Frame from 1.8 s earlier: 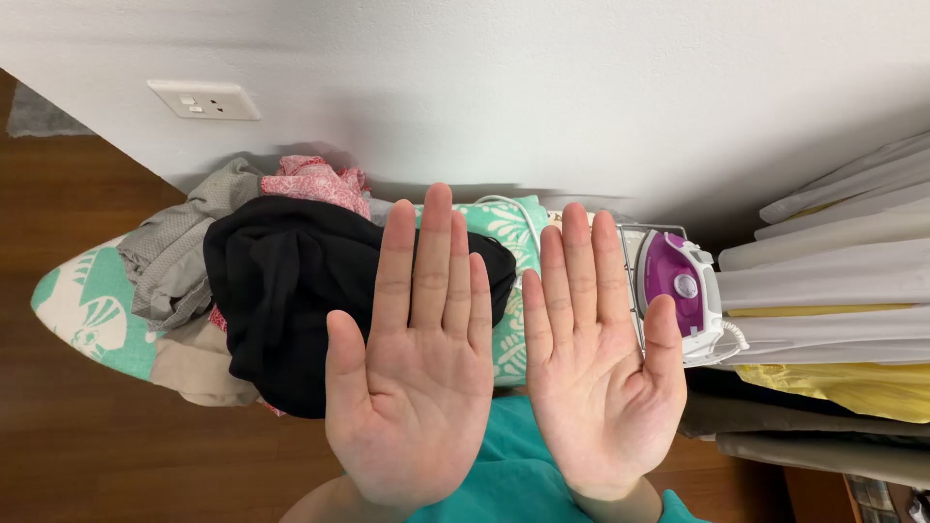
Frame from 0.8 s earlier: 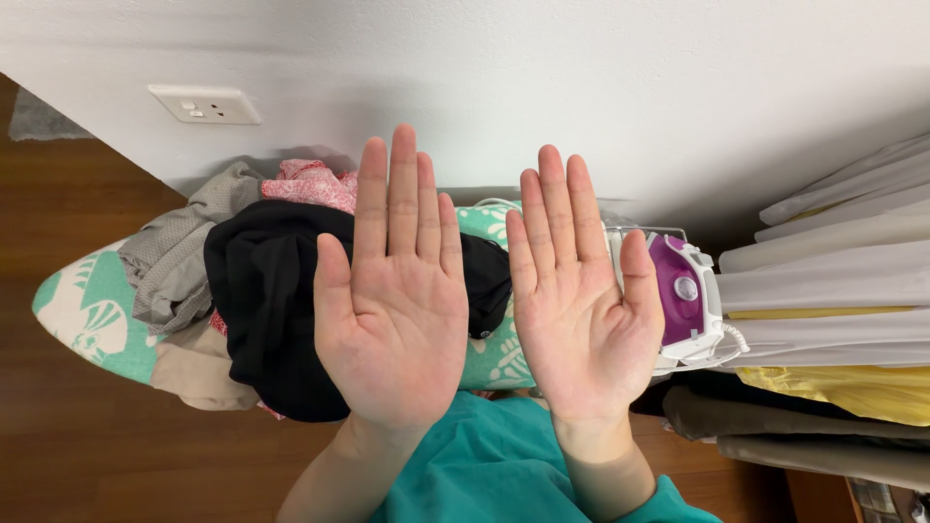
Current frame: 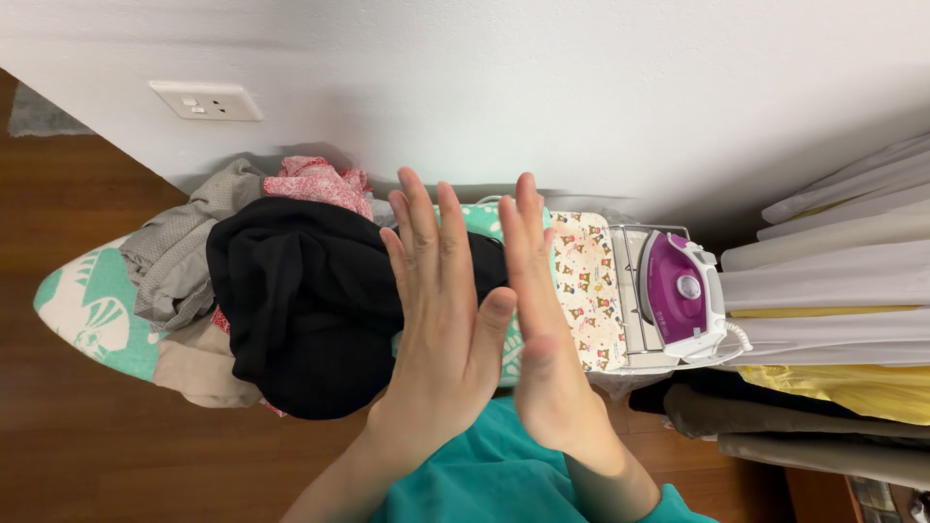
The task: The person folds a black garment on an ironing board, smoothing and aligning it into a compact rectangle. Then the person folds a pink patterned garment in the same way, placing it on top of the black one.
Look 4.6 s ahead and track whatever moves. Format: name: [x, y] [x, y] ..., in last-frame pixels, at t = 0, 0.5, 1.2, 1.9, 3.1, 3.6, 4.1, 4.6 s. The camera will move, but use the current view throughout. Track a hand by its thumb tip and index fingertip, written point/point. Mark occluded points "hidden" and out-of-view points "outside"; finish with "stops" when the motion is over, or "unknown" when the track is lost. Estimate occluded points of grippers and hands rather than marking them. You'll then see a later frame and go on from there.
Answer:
black trousers: [327, 295] [327, 295] [327, 295] [327, 295] [418, 330] [477, 313] [428, 319] [403, 338]
left hand: [507, 295]/[436, 187] [510, 300]/[437, 203] [506, 299]/[447, 207] [427, 305]/[416, 265] [467, 293]/[468, 267] [437, 272]/[444, 245] [352, 238]/[361, 237] [378, 241]/[375, 257]
right hand: [547, 337]/[514, 198] [511, 336]/[511, 208] [549, 320]/[503, 215] [457, 308]/[466, 277] [520, 254]/[507, 247] [676, 210]/[648, 200] [565, 222]/[552, 235] [417, 286]/[410, 226]

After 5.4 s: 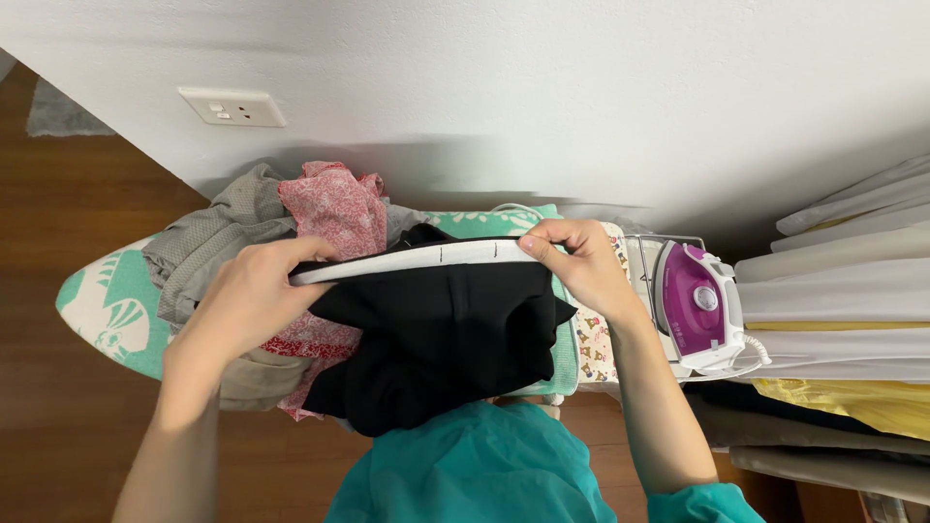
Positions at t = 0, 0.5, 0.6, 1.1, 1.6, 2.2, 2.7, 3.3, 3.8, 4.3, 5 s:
left hand: [326, 283]/[327, 255] [302, 318]/[293, 293] [308, 330]/[293, 304] [313, 365]/[322, 339] [286, 323]/[284, 307] [349, 285]/[334, 279] [443, 256]/[440, 245] [415, 267]/[415, 223] [387, 350]/[393, 320] [369, 301]/[372, 286] [409, 296]/[416, 279]
right hand: [525, 242]/[524, 252] [528, 299]/[531, 293] [519, 318]/[522, 309] [501, 349]/[483, 327] [499, 295]/[499, 283] [536, 278]/[528, 275] [543, 287]/[538, 291] [483, 312]/[474, 287] [446, 357]/[427, 322] [557, 254]/[545, 254] [500, 256]/[491, 233]

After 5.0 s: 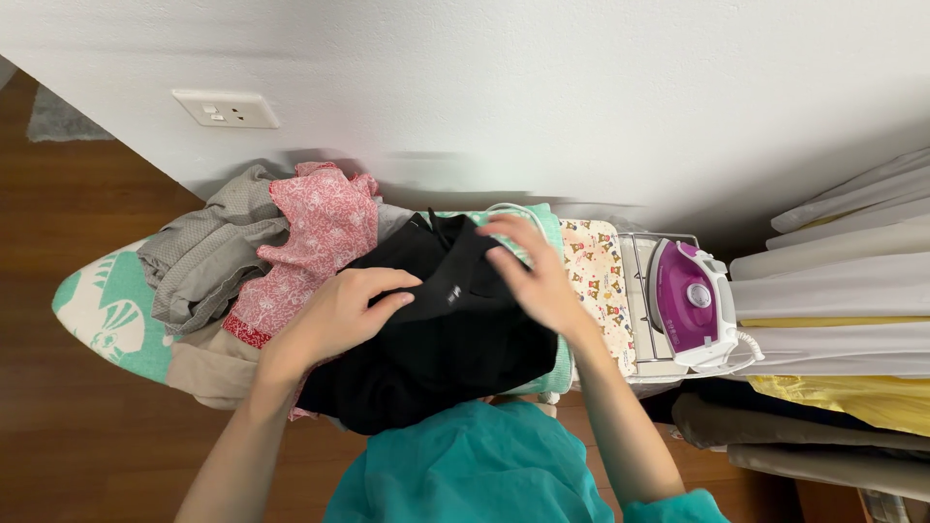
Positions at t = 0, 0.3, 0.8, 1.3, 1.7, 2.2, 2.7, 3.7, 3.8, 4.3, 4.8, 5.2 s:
black trousers: [433, 331] [432, 335] [431, 333] [458, 289] [431, 309] [442, 303] [481, 235] [590, 235] [590, 235] [600, 232] [610, 236] [597, 230]
left hand: [407, 299]/[414, 281] [387, 304]/[392, 282] [285, 314]/[282, 298] [196, 198]/[204, 181] [175, 69]/[182, 61] [453, 108]/[472, 87] [473, 351]/[456, 315] [399, 252]/[396, 246] [392, 253]/[387, 245] [456, 339]/[465, 310] [487, 345]/[499, 307] [401, 328]/[417, 319]
right hand: [497, 257]/[488, 235] [454, 293]/[473, 291] [543, 274]/[552, 266] [655, 246]/[638, 212] [783, 239]/[786, 238] [518, 157]/[509, 136] [577, 84]/[582, 59] outside [929, 35]/outside [867, 21]/outside [887, 36]/outside [899, 32]/[877, 2]

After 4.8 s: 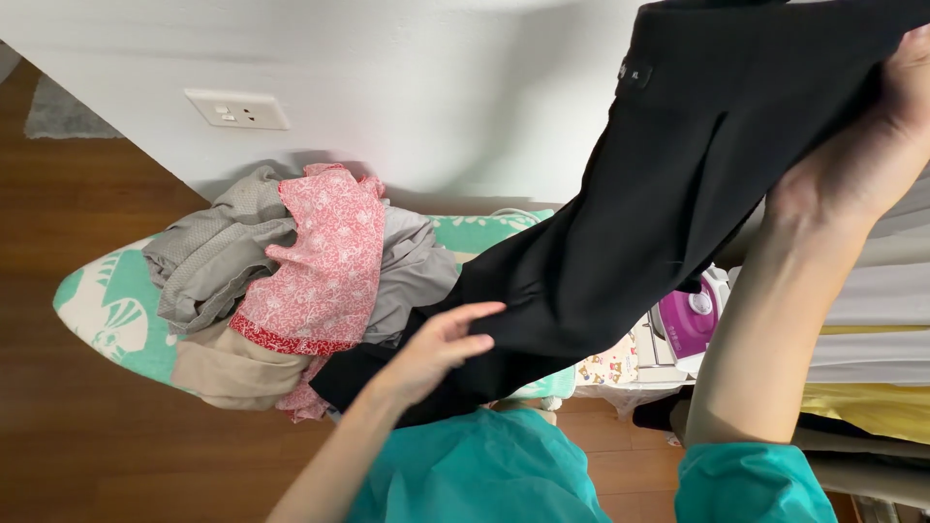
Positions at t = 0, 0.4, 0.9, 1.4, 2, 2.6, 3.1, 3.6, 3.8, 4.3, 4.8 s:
black trousers: [618, 240] [606, 233] [552, 229] [394, 297] [381, 294] [384, 290] [369, 293] [369, 294] [368, 292] [376, 296] [388, 300]
left hand: [492, 345]/[504, 307] [406, 326]/[422, 318] [313, 291]/[319, 274] [261, 259]/[276, 249] [235, 259]/[245, 250] [219, 270]/[240, 257] [211, 279]/[226, 265] [217, 278]/[230, 262] [220, 283]/[231, 264] [229, 288]/[237, 265] [253, 287]/[248, 259]
right hand: [898, 49]/[879, 12] [910, 45]/[888, 15] [825, 67]/[834, 25] [540, 202]/[537, 185] [467, 276]/[463, 276] [543, 200]/[511, 187] [485, 280]/[472, 281] [443, 311]/[443, 306] [447, 291]/[431, 291] [440, 295]/[441, 286] [523, 259]/[514, 266]

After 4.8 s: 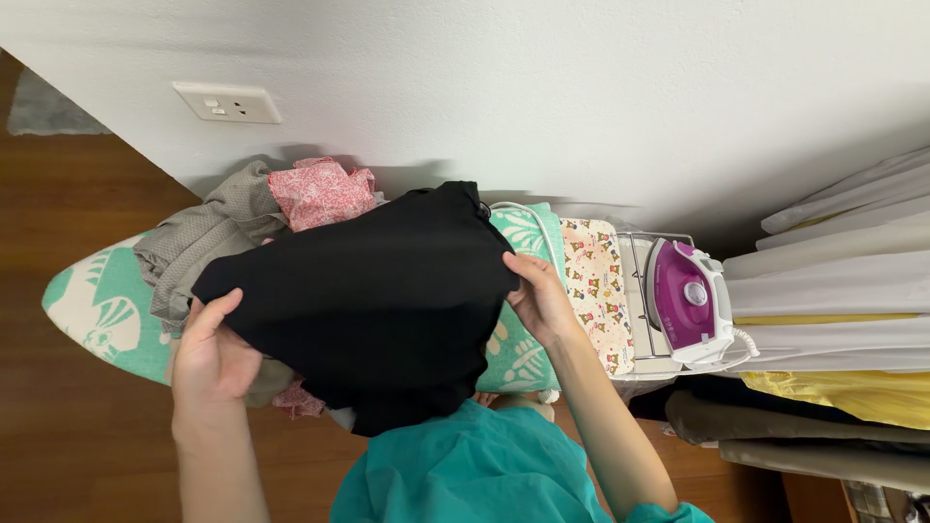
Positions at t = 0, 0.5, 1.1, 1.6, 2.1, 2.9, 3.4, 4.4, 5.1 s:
black trousers: [375, 302] [378, 305] [399, 300] [457, 214] [501, 129] [460, 325] [462, 314] [484, 121] [477, 313]
left hand: [234, 294]/[229, 265] [265, 310]/[251, 272] [255, 281]/[266, 258] [255, 125]/[233, 67] outside [328, 377]/[352, 356] [348, 330]/[358, 313] [270, 78]/[247, 31] [345, 364]/[355, 352]
right hand: [511, 256]/[502, 264] [459, 308]/[442, 313] [536, 247]/[532, 238] [689, 143]/[698, 124] outside [594, 379]/[602, 316] [575, 369]/[553, 338] [752, 110]/[739, 53] [557, 398]/[563, 395]

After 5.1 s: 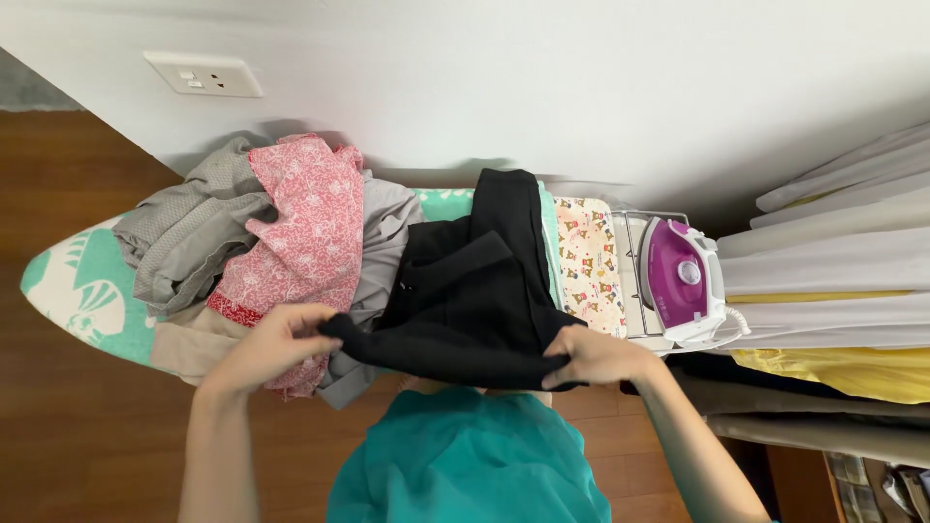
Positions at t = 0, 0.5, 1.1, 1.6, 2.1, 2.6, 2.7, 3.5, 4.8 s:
black trousers: [472, 298] [492, 298] [556, 209] [534, 152] [470, 289] [481, 301] [483, 304] [475, 283] [483, 292]
left hand: [338, 348]/[349, 336] [397, 334]/[401, 327] [501, 306]/[506, 285] [494, 219]/[497, 203] [413, 358]/[430, 349] [412, 395]/[402, 377] [416, 389]/[407, 379] [457, 358]/[469, 323] [450, 307]/[465, 289]
right hand: [551, 383]/[557, 381] [556, 358]/[574, 356] [691, 179]/[676, 146] [704, 149]/[685, 133] [549, 377]/[521, 356] [527, 436]/[540, 430] [533, 439]/[521, 430] [537, 304]/[542, 271] [521, 233]/[519, 239]

